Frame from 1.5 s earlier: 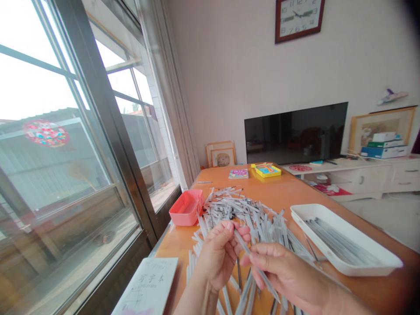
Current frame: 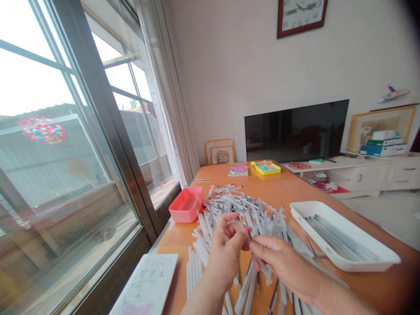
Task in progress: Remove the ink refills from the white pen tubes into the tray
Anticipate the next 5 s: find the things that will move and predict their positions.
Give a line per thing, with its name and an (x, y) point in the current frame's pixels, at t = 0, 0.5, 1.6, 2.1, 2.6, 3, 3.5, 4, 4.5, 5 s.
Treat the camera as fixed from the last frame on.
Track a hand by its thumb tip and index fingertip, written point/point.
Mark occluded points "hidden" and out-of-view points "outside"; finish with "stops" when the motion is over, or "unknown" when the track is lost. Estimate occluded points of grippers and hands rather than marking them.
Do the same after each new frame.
translucent white pen tube: (255, 249) (247, 240) (248, 233) (249, 236) (244, 237) (238, 232) (211, 228) (210, 229) (211, 228) (233, 227)
clear pen cap: hidden hidden hidden hidden hidden hidden hidden hidden (243, 213) (257, 222)
left hand: (246, 227)/(239, 217) (238, 222)/(235, 221) (232, 217)/(250, 224) (235, 222)/(245, 227) (229, 219)/(232, 215) (234, 232)/(239, 233) (218, 222)/(219, 223) (217, 222)/(219, 222) (218, 221)/(220, 222) (231, 228)/(232, 230)
right hand: (252, 240)/(259, 266) (249, 242)/(253, 259) (258, 241)/(254, 245) (258, 241)/(254, 246) (254, 243)/(250, 244) (251, 233)/(245, 223) (249, 219)/(248, 223) (243, 227)/(245, 227) (244, 216)/(246, 219) (265, 222)/(263, 230)

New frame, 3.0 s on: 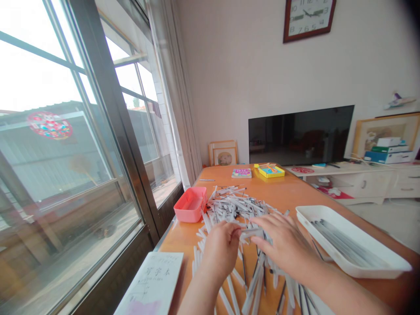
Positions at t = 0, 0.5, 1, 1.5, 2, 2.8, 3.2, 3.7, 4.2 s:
translucent white pen tube: (245, 233) (218, 228) (217, 229) (218, 227) (241, 227) (247, 231) (250, 230) (252, 230) (254, 223)
clear pen cap: hidden hidden hidden (249, 214) (265, 223) (262, 228) (263, 226) (266, 227) (267, 213)
left hand: (242, 232)/(247, 233) (225, 222)/(226, 223) (224, 221)/(226, 222) (225, 221)/(227, 222) (239, 228)/(240, 231) (246, 230)/(245, 233) (248, 230)/(248, 235) (251, 231)/(250, 236) (249, 230)/(248, 226)
right hand: (259, 234)/(253, 224) (255, 220)/(254, 224) (248, 228)/(250, 229) (250, 217)/(252, 220) (273, 223)/(271, 232) (269, 225)/(265, 228) (269, 224)/(264, 226) (271, 225)/(267, 227) (271, 219)/(264, 215)

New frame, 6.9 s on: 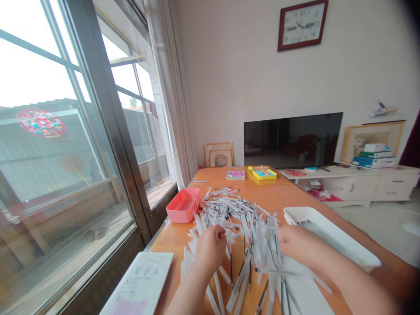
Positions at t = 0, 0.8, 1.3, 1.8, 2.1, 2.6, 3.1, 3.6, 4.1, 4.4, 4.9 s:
translucent white pen tube: hidden (252, 232) (237, 227) (239, 229) (241, 229) (249, 229) (240, 221) (242, 225) (252, 230) (253, 231) (244, 227)
thin ink refill: hidden hidden hidden hidden hidden (278, 239) (249, 240) (268, 211) (280, 203) (271, 208) hidden
left hand: (223, 236)/(226, 236) (246, 245)/(247, 241) (238, 235)/(240, 241) (241, 237)/(243, 242) (244, 235)/(245, 241) (251, 237)/(250, 243) (242, 230)/(246, 233) (246, 231)/(247, 233) (251, 239)/(253, 243) (252, 241)/(254, 245) (249, 233)/(250, 239)
right hand: (283, 245)/(287, 246) (263, 216)/(261, 221) (275, 249)/(283, 253) (268, 249)/(275, 254) (270, 246)/(274, 252) (288, 244)/(293, 251) (255, 248)/(258, 255) (267, 215)/(267, 217) (275, 206)/(276, 208) (267, 212)/(268, 215) (268, 213)/(264, 210)

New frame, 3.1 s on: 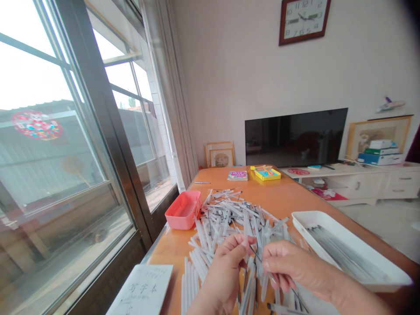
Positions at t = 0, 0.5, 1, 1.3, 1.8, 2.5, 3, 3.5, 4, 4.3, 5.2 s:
translucent white pen tube: (246, 233) (249, 238) (260, 242) (261, 244) (251, 240) (220, 222) (217, 222) (220, 222) (242, 232) (249, 237) (257, 242)
thin ink refill: (257, 255) (277, 221) (292, 213) (282, 218) hidden hidden hidden hidden hidden hidden hidden
small dark pen tip: hidden hidden hidden hidden hidden hidden hidden hidden hidden (265, 220) (267, 229)
left hand: (250, 244)/(253, 246) (254, 246)/(255, 246) (260, 254)/(261, 257) (261, 256)/(263, 259) (257, 249)/(258, 254) (226, 231)/(227, 231) (222, 231)/(223, 231) (225, 232)/(226, 232) (245, 244)/(248, 246) (251, 250)/(254, 253) (256, 256)/(257, 259)
right hand: (265, 265)/(269, 273) (277, 226)/(277, 227) (287, 216)/(287, 217) (277, 223)/(277, 226) (278, 223)/(272, 218) (255, 238)/(251, 241) (240, 234)/(243, 233) (239, 231)/(240, 231) (265, 222)/(264, 219) (271, 220)/(268, 220) (271, 230)/(267, 229)

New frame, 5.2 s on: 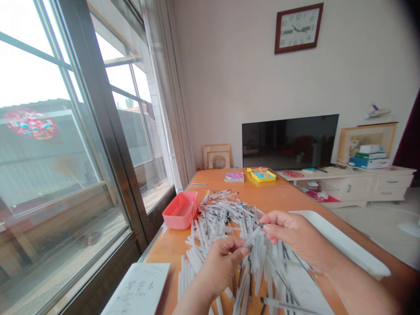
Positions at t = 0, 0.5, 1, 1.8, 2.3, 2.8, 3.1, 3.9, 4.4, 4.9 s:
left hand: (250, 251)/(251, 254) (250, 251)/(251, 254) (251, 251)/(252, 255) (252, 255)/(253, 260) (250, 256)/(252, 262) (250, 256)/(252, 264) (251, 255)/(249, 267) (247, 256)/(247, 261) (247, 247)/(244, 261) (246, 247)/(246, 255)
right hand: (264, 226)/(261, 225) (264, 227)/(262, 226) (264, 230)/(261, 230) (261, 223)/(274, 242) (259, 226)/(271, 239) (261, 223)/(269, 239) (261, 227)/(263, 239) (259, 225)/(263, 238) (256, 222)/(261, 236) (254, 221)/(258, 237)

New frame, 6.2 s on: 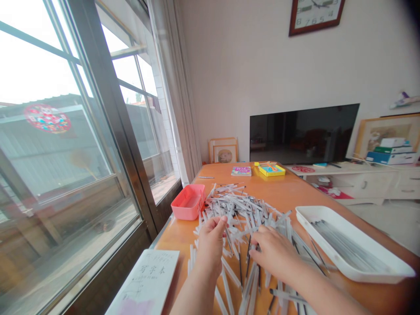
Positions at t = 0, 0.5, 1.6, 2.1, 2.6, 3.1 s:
translucent white pen tube: (226, 229) (227, 229) (233, 228) (237, 227) (239, 227) (241, 229)
right hand: (257, 251)/(256, 249) (249, 234)/(250, 232) (245, 236)/(243, 237) (248, 232)/(248, 237) (250, 233)/(249, 237) (256, 227)/(252, 236)

